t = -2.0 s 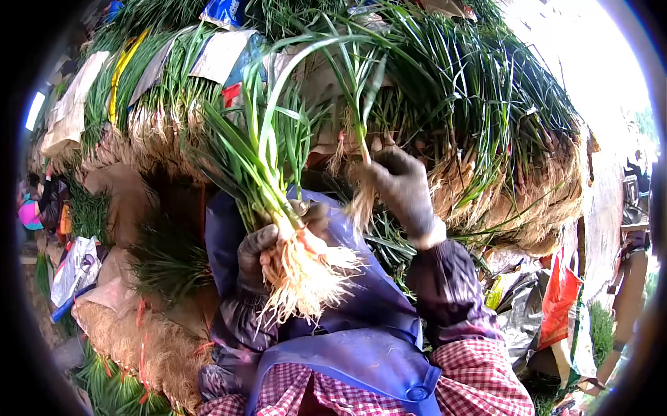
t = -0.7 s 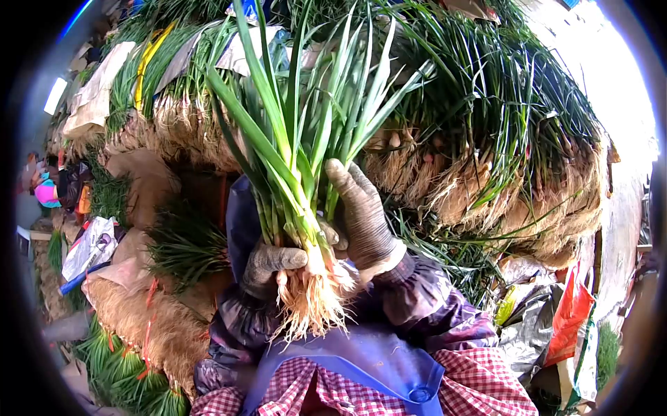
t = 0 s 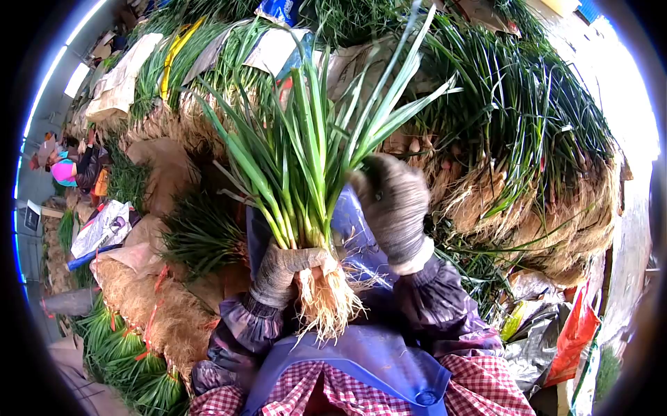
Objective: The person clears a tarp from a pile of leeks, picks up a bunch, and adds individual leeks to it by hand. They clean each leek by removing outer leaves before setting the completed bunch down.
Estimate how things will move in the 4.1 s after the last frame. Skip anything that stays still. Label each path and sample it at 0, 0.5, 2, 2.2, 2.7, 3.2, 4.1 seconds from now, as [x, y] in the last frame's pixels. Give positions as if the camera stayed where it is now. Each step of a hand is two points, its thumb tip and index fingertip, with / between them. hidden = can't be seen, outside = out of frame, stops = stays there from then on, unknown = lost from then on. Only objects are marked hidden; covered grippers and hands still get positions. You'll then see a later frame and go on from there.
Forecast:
large bunch of leeks: [302, 198] [303, 211] [208, 174] [160, 203] [156, 235] [191, 236] [211, 235]
left hand: [324, 255]/[329, 240] [317, 264]/[322, 245] [175, 195]/[185, 203] [144, 208]/[159, 197] [190, 230]/[196, 229] [233, 240]/[239, 244] [217, 252]/[220, 256]
right hand: [350, 174]/[366, 153] [405, 103]/[410, 100] [188, 253]/[200, 228] [199, 259]/[184, 235] [206, 207]/[219, 201] [218, 219]/[216, 211] [455, 165]/[458, 154]

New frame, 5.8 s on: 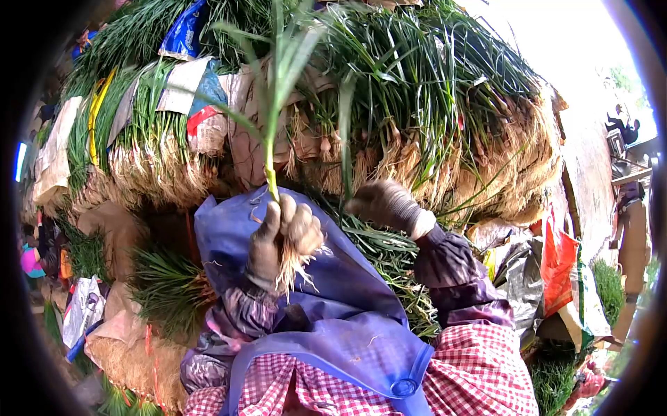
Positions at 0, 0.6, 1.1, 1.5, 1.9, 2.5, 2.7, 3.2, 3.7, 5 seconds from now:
small bunch of leeks: [271, 172] [307, 184] [302, 188] [297, 187] [313, 183] [336, 189] [339, 196] [322, 198] [254, 178] [291, 189]
left hand: [270, 200]/[289, 227] [320, 192]/[333, 196] [313, 206]/[330, 218] [305, 200]/[317, 211] [339, 206]/[339, 195] [352, 222]/[353, 232] [336, 230]/[348, 237] [315, 228]/[336, 231] [261, 209]/[274, 205] [324, 213]/[340, 203]
right hand: [371, 180]/[381, 174] [368, 175]/[373, 175] [359, 160]/[355, 164] [344, 230]/[346, 223] [361, 214]/[359, 211] [364, 191]/[363, 192] [407, 180]/[403, 188] [361, 191]/[361, 180] [391, 235]/[403, 212] [430, 190]/[431, 189]

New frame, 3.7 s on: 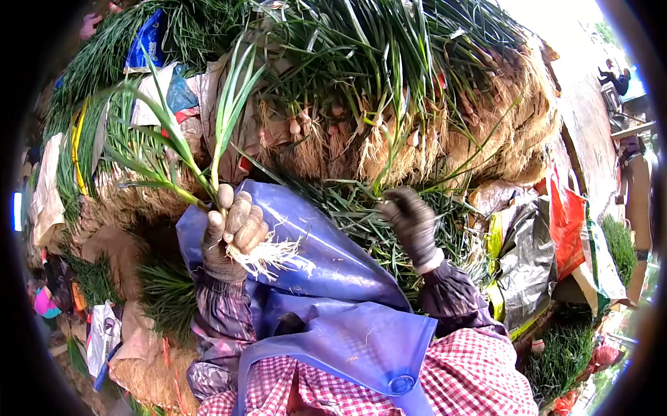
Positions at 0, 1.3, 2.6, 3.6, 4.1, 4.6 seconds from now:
small bunch of leeks: [201, 182] [248, 185] [294, 187] [268, 191] [260, 192] [257, 196]
left hand: [213, 214]/[228, 206] [288, 205]/[307, 190] [338, 212]/[336, 205] [293, 220]/[320, 205] [292, 215]/[305, 210] [290, 223]/[304, 214]
right hand: [376, 215]/[387, 188] [414, 159]/[416, 158] [348, 201]/[349, 183] [410, 162]/[416, 157] [400, 155]/[403, 149] [400, 193]/[417, 177]

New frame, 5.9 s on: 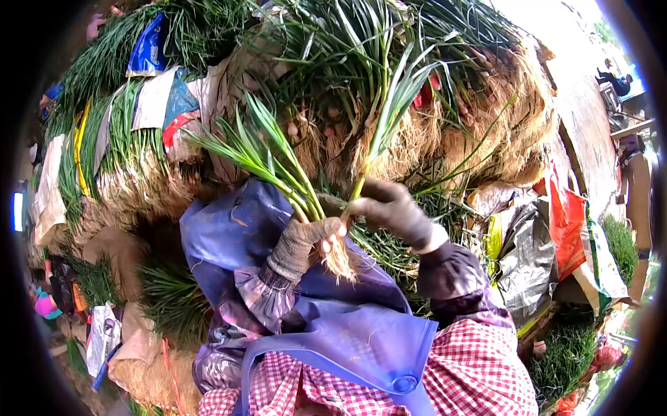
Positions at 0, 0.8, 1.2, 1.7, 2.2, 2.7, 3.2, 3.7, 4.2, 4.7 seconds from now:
small bunch of leeks: [295, 190] [307, 197] [313, 199] [306, 201] [270, 186] [200, 159] [303, 119] [302, 132] [291, 112] [318, 114]
left hand: [339, 223]/[339, 211] [330, 229]/[337, 224] [330, 231]/[336, 239] [327, 245]/[334, 251] [282, 221]/[302, 221] [225, 183]/[250, 146] [351, 145]/[350, 149] [324, 159]/[341, 169] [335, 137]/[334, 130] [338, 154]/[348, 155]
right hand: [354, 208]/[348, 189] [370, 212]/[366, 187] [334, 184]/[336, 179] [376, 223]/[374, 224] [310, 215]/[303, 152] [407, 239]/[412, 218] [350, 164]/[354, 160] [352, 139]/[354, 137] [394, 88]/[405, 94] [363, 143]/[346, 104]

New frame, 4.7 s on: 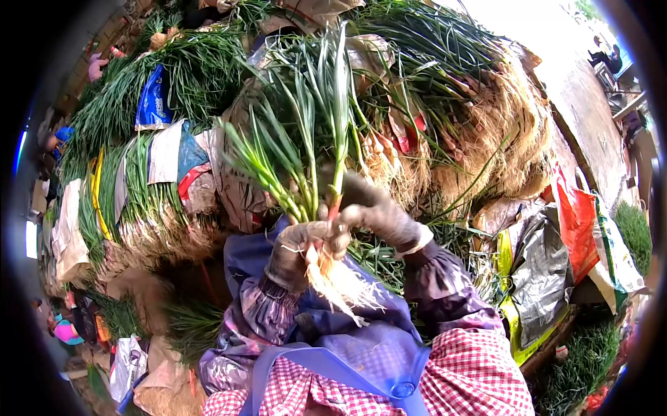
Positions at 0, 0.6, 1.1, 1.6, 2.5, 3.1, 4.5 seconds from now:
small bunch of leeks: [304, 192] [299, 214] [259, 214] [290, 193] [293, 209] [280, 205] [275, 219]
left hand: [323, 227]/[333, 224] [299, 248]/[320, 253] [269, 233]/[284, 234] [313, 215]/[323, 208] [321, 247]/[325, 245] [292, 231]/[314, 208] [283, 247]/[292, 237]
right hand: [342, 216]/[328, 176] [343, 178]/[335, 179] [369, 278]/[375, 274] [331, 238]/[340, 235] [318, 198]/[326, 191] [379, 159]/[390, 155] [361, 160]/[356, 155]

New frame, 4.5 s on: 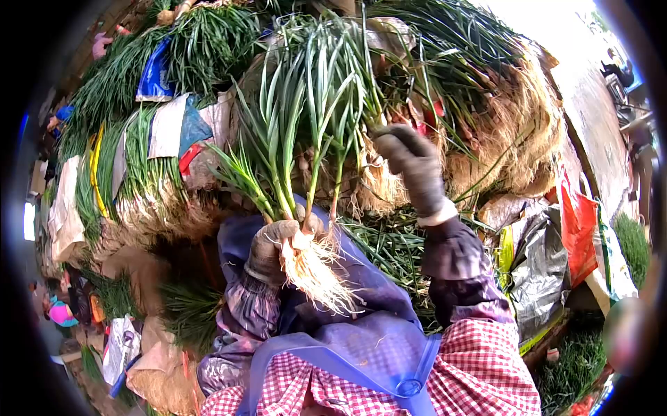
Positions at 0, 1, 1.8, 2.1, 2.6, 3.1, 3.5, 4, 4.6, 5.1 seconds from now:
small bunch of leeks: [287, 196] [296, 213] [284, 212] [247, 210] [258, 203] [263, 190] [277, 195] [282, 202] [288, 192] [259, 203]
left hand: [293, 226]/[303, 216] [303, 244]/[318, 236] [289, 245]/[310, 222] [240, 243]/[265, 212] [259, 227]/[276, 189] [271, 209]/[291, 181] [289, 213]/[309, 215] [297, 228]/[312, 207] [294, 208]/[311, 187] [256, 224]/[279, 200]
right hand: [384, 138]/[379, 132] [351, 216]/[351, 216] [325, 242]/[323, 229] [393, 250]/[391, 236] [388, 195]/[387, 194] [372, 140]/[380, 139] [379, 245]/[393, 237] [384, 161]/[382, 171] [346, 217]/[350, 212] [381, 189]/[375, 192]

